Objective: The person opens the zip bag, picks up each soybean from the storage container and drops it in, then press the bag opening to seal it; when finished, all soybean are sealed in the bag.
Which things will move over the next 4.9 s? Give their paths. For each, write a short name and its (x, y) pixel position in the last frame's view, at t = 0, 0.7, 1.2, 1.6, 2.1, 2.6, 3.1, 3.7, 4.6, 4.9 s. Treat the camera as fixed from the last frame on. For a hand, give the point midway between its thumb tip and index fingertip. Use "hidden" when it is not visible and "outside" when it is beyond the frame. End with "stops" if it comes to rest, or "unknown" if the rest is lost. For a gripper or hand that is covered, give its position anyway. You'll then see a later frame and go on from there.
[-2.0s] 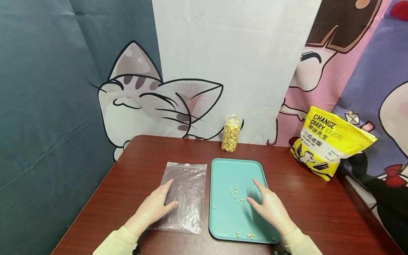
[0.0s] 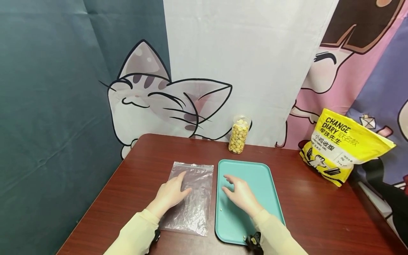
clear plastic zip bag: (189, 198) (189, 198) (189, 198) (189, 198) (189, 198) (189, 198) (189, 199) (187, 205) (186, 207) (185, 209)
left hand: (188, 181) (192, 176) (191, 172) (192, 171) (191, 169) (193, 172) (193, 170) (192, 169) (192, 172) (192, 173)
right hand: (223, 183) (215, 178) (213, 176) (211, 173) (209, 171) (206, 168) (203, 170) (203, 176) stops

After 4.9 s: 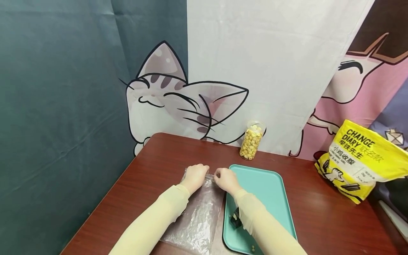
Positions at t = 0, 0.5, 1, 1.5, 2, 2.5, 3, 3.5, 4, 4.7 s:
clear plastic zip bag: (194, 210) (191, 211) (188, 213) (185, 213) (185, 214) (185, 213) (186, 211) (186, 208) (186, 202) (186, 199)
left hand: (202, 175) (204, 178) (206, 185) (210, 186) (212, 185) (211, 190) (210, 193) (213, 196) (210, 197) (203, 195)
right hand: (214, 178) (213, 183) (211, 190) (215, 193) (213, 195) (214, 194) (214, 195) (215, 195) (218, 196) (223, 199)

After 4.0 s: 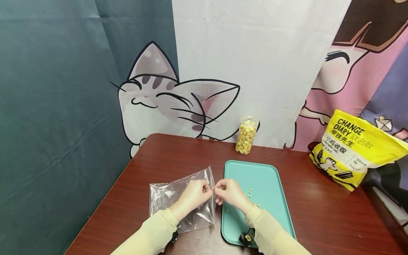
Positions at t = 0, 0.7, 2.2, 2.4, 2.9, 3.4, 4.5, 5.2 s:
clear plastic zip bag: (183, 200) (183, 197) (193, 189) (193, 189) (191, 186) (190, 187) stops
left hand: (206, 194) (199, 192) (182, 189) (182, 190) (190, 189) (194, 189) (202, 193) (199, 186)
right hand: (214, 193) (219, 195) (230, 198) (230, 198) (227, 195) (225, 193) (221, 192) (221, 193)

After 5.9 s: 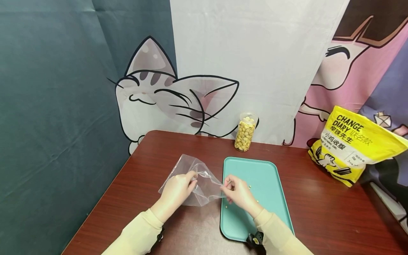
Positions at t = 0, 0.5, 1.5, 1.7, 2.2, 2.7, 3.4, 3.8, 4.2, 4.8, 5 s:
clear plastic zip bag: (191, 181) (191, 184) (188, 188) stops
small yellow soybean: hidden hidden hidden hidden (250, 204) (249, 202) (235, 194) (215, 196) (207, 199) hidden hidden
right hand: (222, 190) (222, 191) (232, 192) (241, 194) (253, 204) (250, 205) (235, 195) (215, 198) (207, 201) (220, 193) (230, 193)

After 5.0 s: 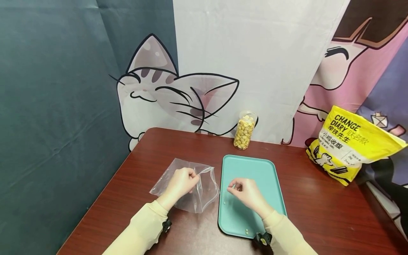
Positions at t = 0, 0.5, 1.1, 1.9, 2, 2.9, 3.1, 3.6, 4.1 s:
small yellow soybean: (255, 198) (255, 198) (255, 197) (248, 192) (244, 192) (211, 192) hidden hidden hidden
right hand: (228, 190) (253, 193) (257, 199) (249, 195) (245, 194) (211, 194) (212, 194) (238, 202) (253, 224)

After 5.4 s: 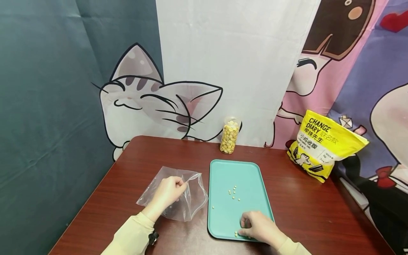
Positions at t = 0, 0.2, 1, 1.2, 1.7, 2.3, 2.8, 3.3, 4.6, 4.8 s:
small yellow soybean: hidden hidden (243, 231) (240, 226) (222, 214) (199, 204) hidden hidden hidden hidden
right hand: (241, 233) (245, 236) (245, 234) (242, 229) (223, 217) (200, 207) (200, 206) (213, 209) (236, 237) (236, 238)

